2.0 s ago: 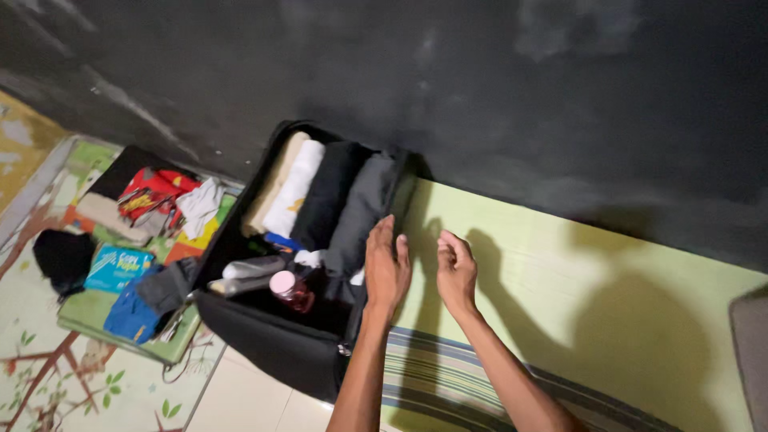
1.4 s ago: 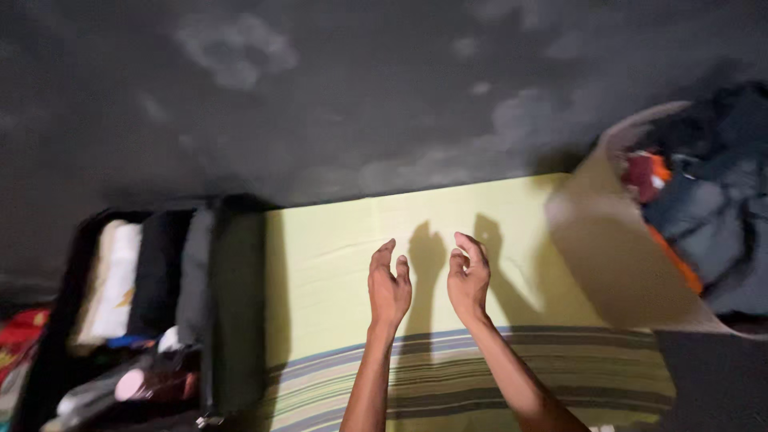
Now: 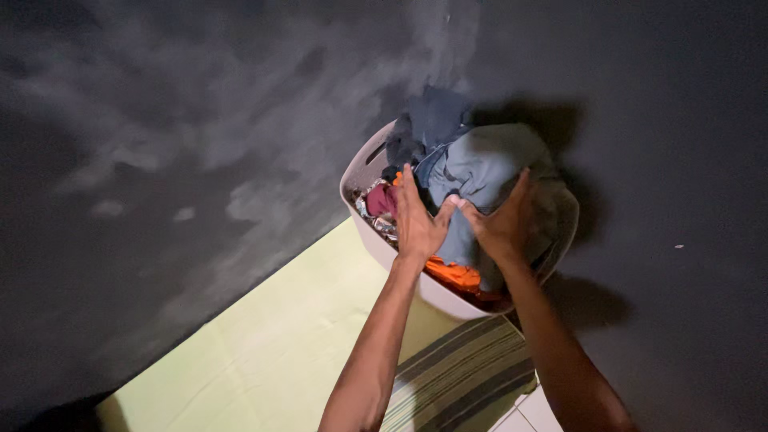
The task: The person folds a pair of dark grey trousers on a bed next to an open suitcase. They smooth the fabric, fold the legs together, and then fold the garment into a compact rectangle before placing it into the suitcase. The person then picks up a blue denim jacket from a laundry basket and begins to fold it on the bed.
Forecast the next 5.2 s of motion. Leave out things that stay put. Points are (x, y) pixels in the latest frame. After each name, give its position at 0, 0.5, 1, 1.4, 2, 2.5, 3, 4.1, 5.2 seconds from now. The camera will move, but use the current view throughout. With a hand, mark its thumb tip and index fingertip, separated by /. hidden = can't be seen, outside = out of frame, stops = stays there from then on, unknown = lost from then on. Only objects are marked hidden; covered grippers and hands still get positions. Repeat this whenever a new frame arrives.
blue jeans with grey inner side: (490, 186) (481, 199) (465, 191) (406, 192) (244, 266) (190, 374) outside (250, 365) (243, 372)
left hand: (455, 200)/(403, 166) (485, 195)/(433, 186) (408, 189)/(413, 180) (315, 211)/(334, 193) (46, 376)/(80, 329) outside outside (243, 425)/outside outside/(213, 430)
right hand: (460, 205)/(530, 171) (464, 216)/(486, 195) (432, 228)/(448, 195) (363, 252)/(412, 208) (242, 349)/(291, 255) (186, 415)/(190, 403) outside (248, 381)/(253, 370) (240, 385)/(246, 376)

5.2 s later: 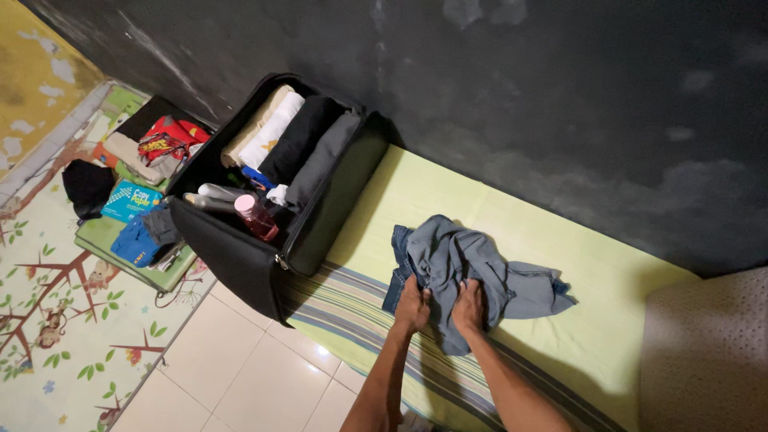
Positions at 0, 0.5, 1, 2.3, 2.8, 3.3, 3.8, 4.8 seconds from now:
blue jeans with grey inner side: (456, 271) (454, 280) (451, 278) (429, 284) (430, 285) (429, 287) (436, 290) (428, 293)
left hand: (425, 289)/(419, 274) (413, 291)/(408, 289) (419, 294)/(409, 287) (388, 241)/(386, 249) (385, 235)/(385, 248) (361, 237)/(357, 249) (408, 266)/(392, 257) (380, 236)/(398, 243)
right hand: (462, 280)/(466, 279) (463, 280)/(463, 278) (437, 274)/(450, 257) (419, 275)/(442, 230) (437, 254)/(473, 226) (464, 273)/(455, 268) (476, 252)/(454, 253) (444, 255)/(442, 252)

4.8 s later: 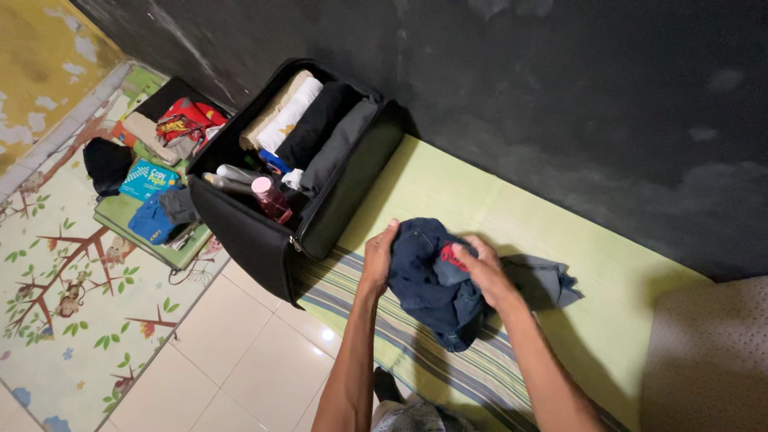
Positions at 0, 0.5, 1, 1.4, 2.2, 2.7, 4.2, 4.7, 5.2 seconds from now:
blue jeans with grey inner side: (438, 282) (436, 263) (444, 266) (439, 269) (436, 273) stops
left hand: (393, 223)/(410, 231) (402, 242)/(389, 250) (404, 261)/(408, 263) (404, 266)/(409, 267) (373, 254)/(378, 257) (423, 255)/(419, 247) (380, 233)/(386, 244) (437, 265)/(422, 272) (412, 263)/(407, 272)
right hand: (456, 245)/(453, 242) (471, 226)/(458, 225) (485, 252)/(481, 251) (448, 262)/(467, 266) (468, 265)/(462, 264) (467, 268)/(461, 267) (467, 267)/(467, 269) (464, 260)/(463, 263) (473, 250)/(478, 258)

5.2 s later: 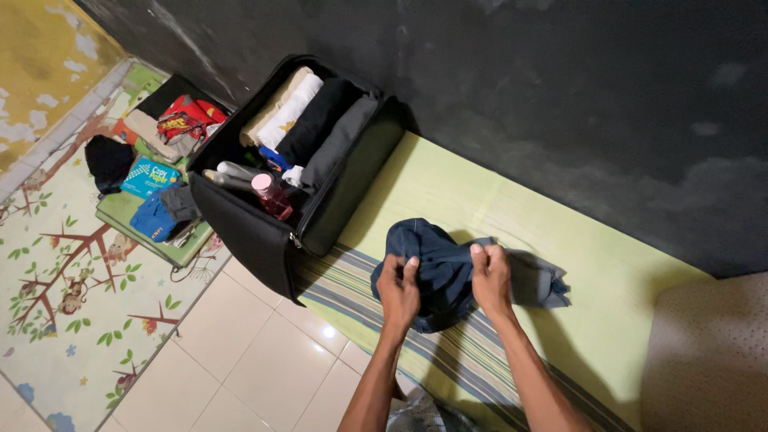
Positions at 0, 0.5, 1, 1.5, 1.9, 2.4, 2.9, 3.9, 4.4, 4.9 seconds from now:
left hand: (413, 259)/(407, 268) (435, 259)/(415, 252) (423, 276)/(416, 273) (390, 261)/(390, 257) (417, 265)/(410, 241) (398, 240)/(412, 249) (402, 238)/(411, 249) (424, 253)/(416, 260) (421, 257)/(414, 264) (392, 245)/(396, 259)
right hand: (474, 245)/(479, 253) (450, 241)/(454, 241) (465, 235)/(454, 234) (471, 233)/(473, 240) (451, 245)/(457, 248) (442, 253)/(456, 244) (434, 263)/(447, 261) (450, 258)/(455, 264) (442, 261)/(453, 261) (455, 266)/(465, 261)

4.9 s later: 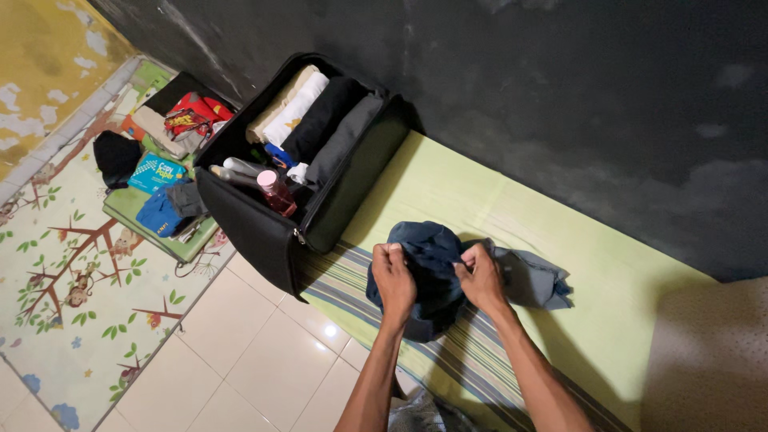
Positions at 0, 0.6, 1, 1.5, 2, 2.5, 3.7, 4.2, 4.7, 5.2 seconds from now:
left hand: (394, 244)/(399, 257) (416, 240)/(415, 247) (436, 275)/(424, 271) (428, 261)/(423, 241) (404, 240)/(412, 251) (384, 239)/(401, 243) (415, 261)/(417, 264) (412, 256)/(422, 255) (386, 242)/(408, 245) (427, 256)/(417, 244)
right hand: (457, 266)/(467, 261) (447, 248)/(453, 249) (471, 233)/(458, 235) (467, 232)/(454, 234) (447, 259)/(460, 229) (457, 258)/(457, 240) (474, 240)/(467, 242) (446, 258)/(458, 243) (456, 246)/(451, 244) (459, 250)/(461, 248)

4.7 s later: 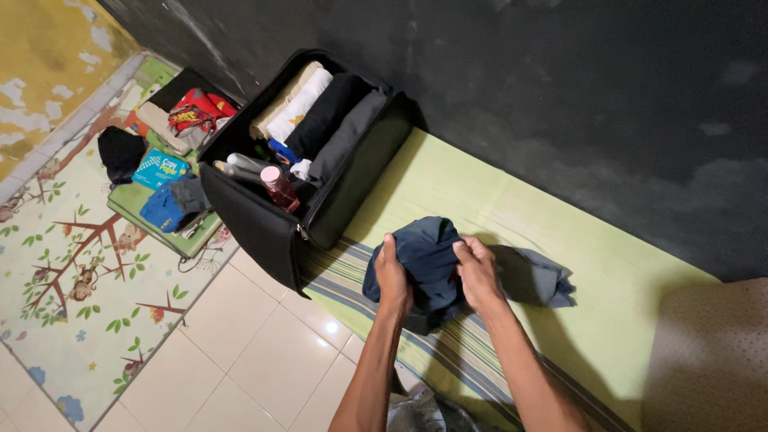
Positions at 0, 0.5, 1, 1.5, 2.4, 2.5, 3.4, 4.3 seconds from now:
left hand: (387, 239)/(409, 242) (427, 251)/(417, 240) (395, 243)/(392, 258) (404, 244)/(401, 257) (427, 283)/(415, 252) (424, 278)/(410, 252) (396, 246)/(396, 256) (410, 254)/(403, 253)
right hand: (456, 243)/(451, 241) (459, 247)/(460, 245) (452, 260)/(457, 254) (452, 259)/(462, 252) (447, 249)/(451, 251) (448, 248)/(451, 253) (452, 259)/(458, 260) (451, 243)/(441, 249)

